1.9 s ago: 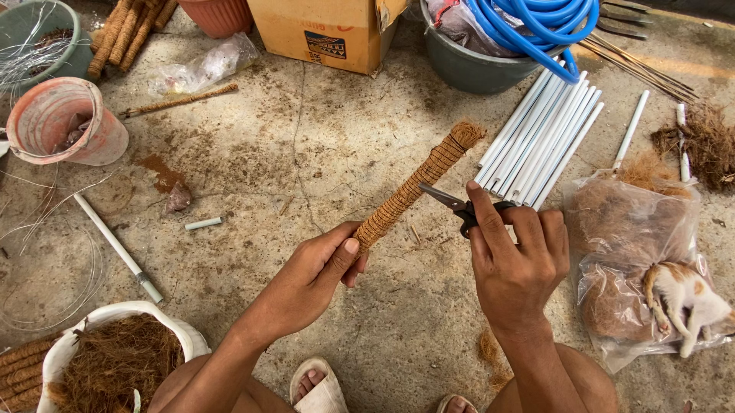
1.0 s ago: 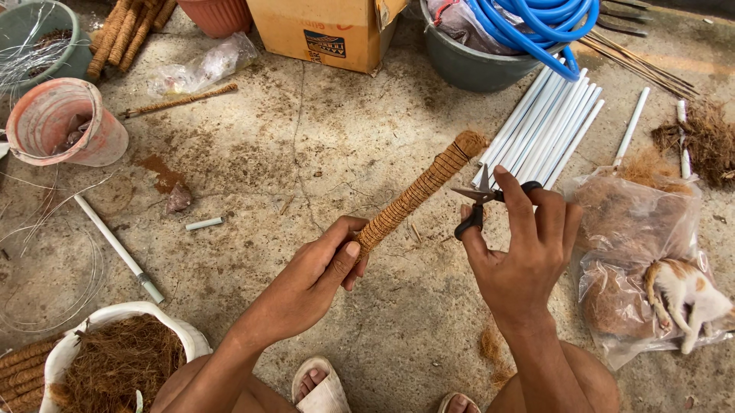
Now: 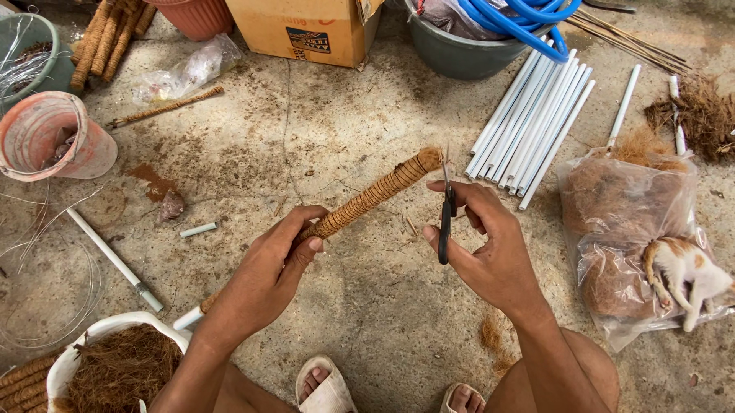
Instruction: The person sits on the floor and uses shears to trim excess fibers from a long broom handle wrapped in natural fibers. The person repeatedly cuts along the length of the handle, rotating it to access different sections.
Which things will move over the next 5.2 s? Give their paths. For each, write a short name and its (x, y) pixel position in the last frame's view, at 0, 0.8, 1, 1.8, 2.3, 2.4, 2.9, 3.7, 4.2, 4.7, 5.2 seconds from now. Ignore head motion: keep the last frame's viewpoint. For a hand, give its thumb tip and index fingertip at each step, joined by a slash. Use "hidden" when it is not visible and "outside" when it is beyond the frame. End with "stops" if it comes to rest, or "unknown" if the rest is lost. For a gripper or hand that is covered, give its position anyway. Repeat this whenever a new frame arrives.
brown fiber-wrapped pole: (338, 219) (324, 217) (321, 216) (308, 217) (293, 217) (293, 218) (288, 217) (284, 223) (284, 224) (290, 222) (318, 219)
black-handled scissors: (447, 202) (443, 198) (441, 196) (438, 192) (433, 194) (434, 193) (436, 193) (429, 220) (437, 229) (438, 227) (433, 207)
left hand: (320, 245)/(330, 218) (312, 240)/(314, 212) (308, 240)/(311, 212) (303, 240)/(301, 211) (298, 239)/(292, 207) (296, 240)/(291, 208) (291, 238)/(287, 207) (281, 240)/(286, 212) (275, 240)/(287, 213) (278, 243)/(282, 213) (297, 242)/(306, 215)
right hand: (426, 234)/(436, 192) (430, 227)/(441, 190) (432, 229)/(445, 189) (442, 219)/(450, 184) (438, 221)/(446, 185) (439, 220)/(446, 185) (436, 229)/(445, 186) (434, 257)/(432, 222) (442, 252)/(438, 231) (433, 264)/(427, 226) (418, 237)/(438, 192)

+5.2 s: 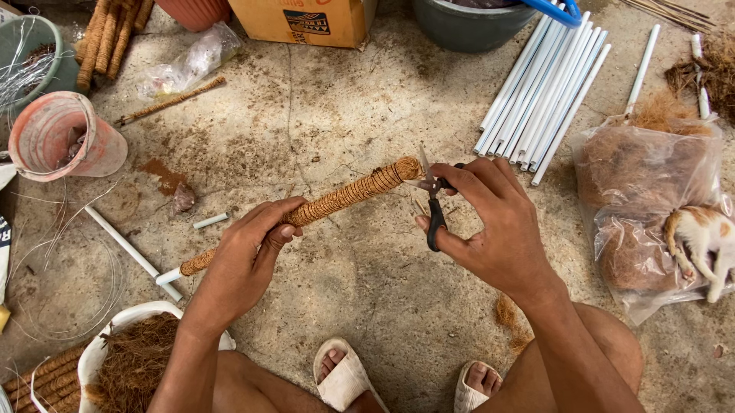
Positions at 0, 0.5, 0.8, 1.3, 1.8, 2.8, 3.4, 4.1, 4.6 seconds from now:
brown fiber-wrapped pole: (317, 209) (324, 203) (325, 202) (324, 207) (318, 214) (311, 216) (324, 213) (325, 224) (327, 234)
black-handled scissors: (433, 190) (430, 184) (429, 184) (437, 180) (437, 196) (445, 193) (448, 178) (451, 183) (448, 198)
left hand: (296, 234)/(305, 206) (293, 231)/(307, 205) (295, 232)/(309, 206) (295, 236)/(310, 212) (292, 239)/(310, 210) (279, 242)/(299, 212) (301, 234)/(318, 225) (304, 238)/(320, 222) (309, 242)/(325, 237)
right hand: (419, 223)/(437, 174) (425, 208)/(436, 173) (419, 214)/(438, 168) (430, 203)/(441, 171) (431, 239)/(436, 192) (444, 232)/(445, 192) (432, 198)/(446, 169) (436, 204)/(448, 180) (415, 217)/(433, 169)

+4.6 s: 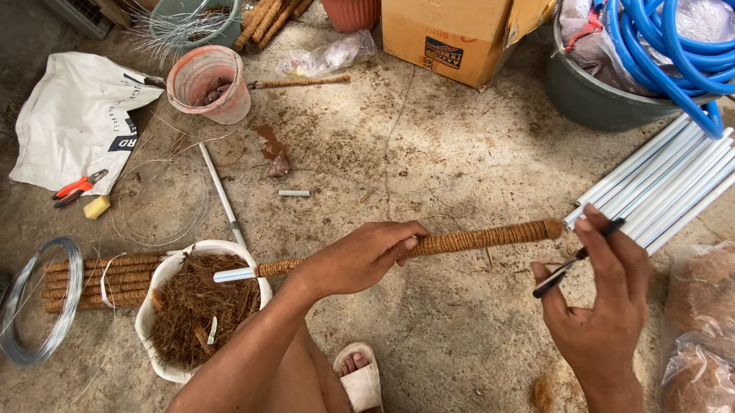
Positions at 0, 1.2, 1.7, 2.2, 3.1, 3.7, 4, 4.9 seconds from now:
brown fiber-wrapped pole: (434, 244) (439, 226) (438, 225) (441, 222) (441, 231) (440, 228) (436, 223) (436, 220)
black-handled scissors: (578, 256) (556, 224) (565, 224) (542, 232) (562, 228) (535, 229) stops
left hand: (418, 245)/(428, 245) (406, 236)/(422, 243) (406, 233)/(419, 245) (408, 228)/(423, 244) (409, 228)/(425, 245) (409, 229)/(422, 247) (407, 225)/(419, 242) (407, 223)/(410, 248)
right hand: (530, 262)/(575, 224) (539, 247)/(570, 223) (546, 244)/(579, 221) (533, 249)/(564, 223) (569, 238)/(592, 220) (529, 248)/(564, 217) (534, 247)/(556, 223) (527, 250)/(551, 225)

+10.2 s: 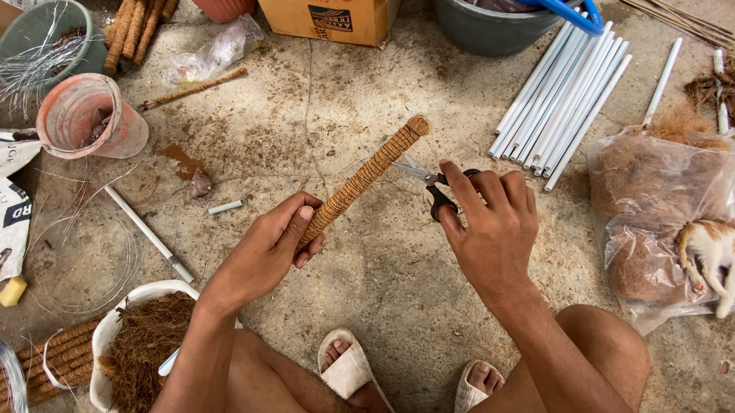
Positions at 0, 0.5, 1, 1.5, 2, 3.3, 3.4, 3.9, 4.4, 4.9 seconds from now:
left hand: (310, 214)/(325, 232) (310, 213)/(325, 231) (316, 215)/(321, 239) (315, 214)/(325, 240) (312, 213)/(322, 237) (334, 227)/(330, 227) (334, 226)/(330, 226) (338, 226)/(328, 216) stops
right hand: (441, 201)/(448, 169) (435, 204)/(443, 174) (437, 205)/(452, 170) (450, 188)/(462, 163) (448, 192)/(460, 166) (439, 199)/(448, 171) (437, 198)/(445, 172) (439, 194)/(446, 169) (432, 208)/(442, 177) (431, 207)/(440, 177)

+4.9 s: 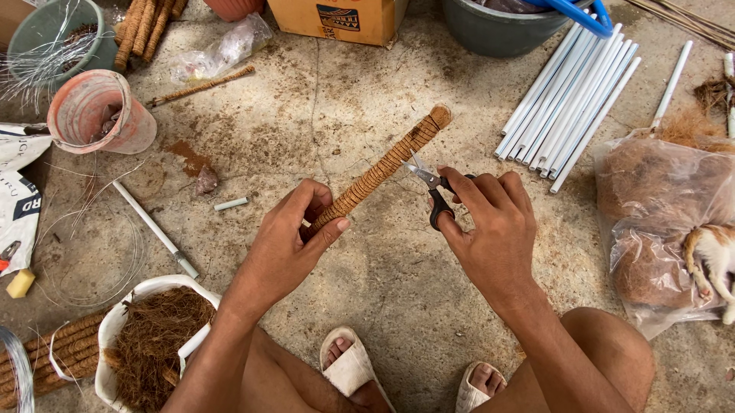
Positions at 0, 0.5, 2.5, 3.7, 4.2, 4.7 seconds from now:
brown fiber-wrapped pole: (350, 197) (351, 195) (243, 232) (403, 197) (391, 176) (424, 220)
black-handled scissors: (434, 182) (444, 178) (450, 277) (479, 270) hidden hidden
left hand: (345, 224)/(333, 211) (342, 221)/(334, 214) (56, 150)/(126, 143) (360, 157)/(392, 154) (333, 97)/(384, 87) (363, 61)/(383, 88)
right hand: (439, 205)/(449, 175) (449, 194)/(460, 167) (405, 315)/(407, 262) (466, 291)/(457, 272) unknown

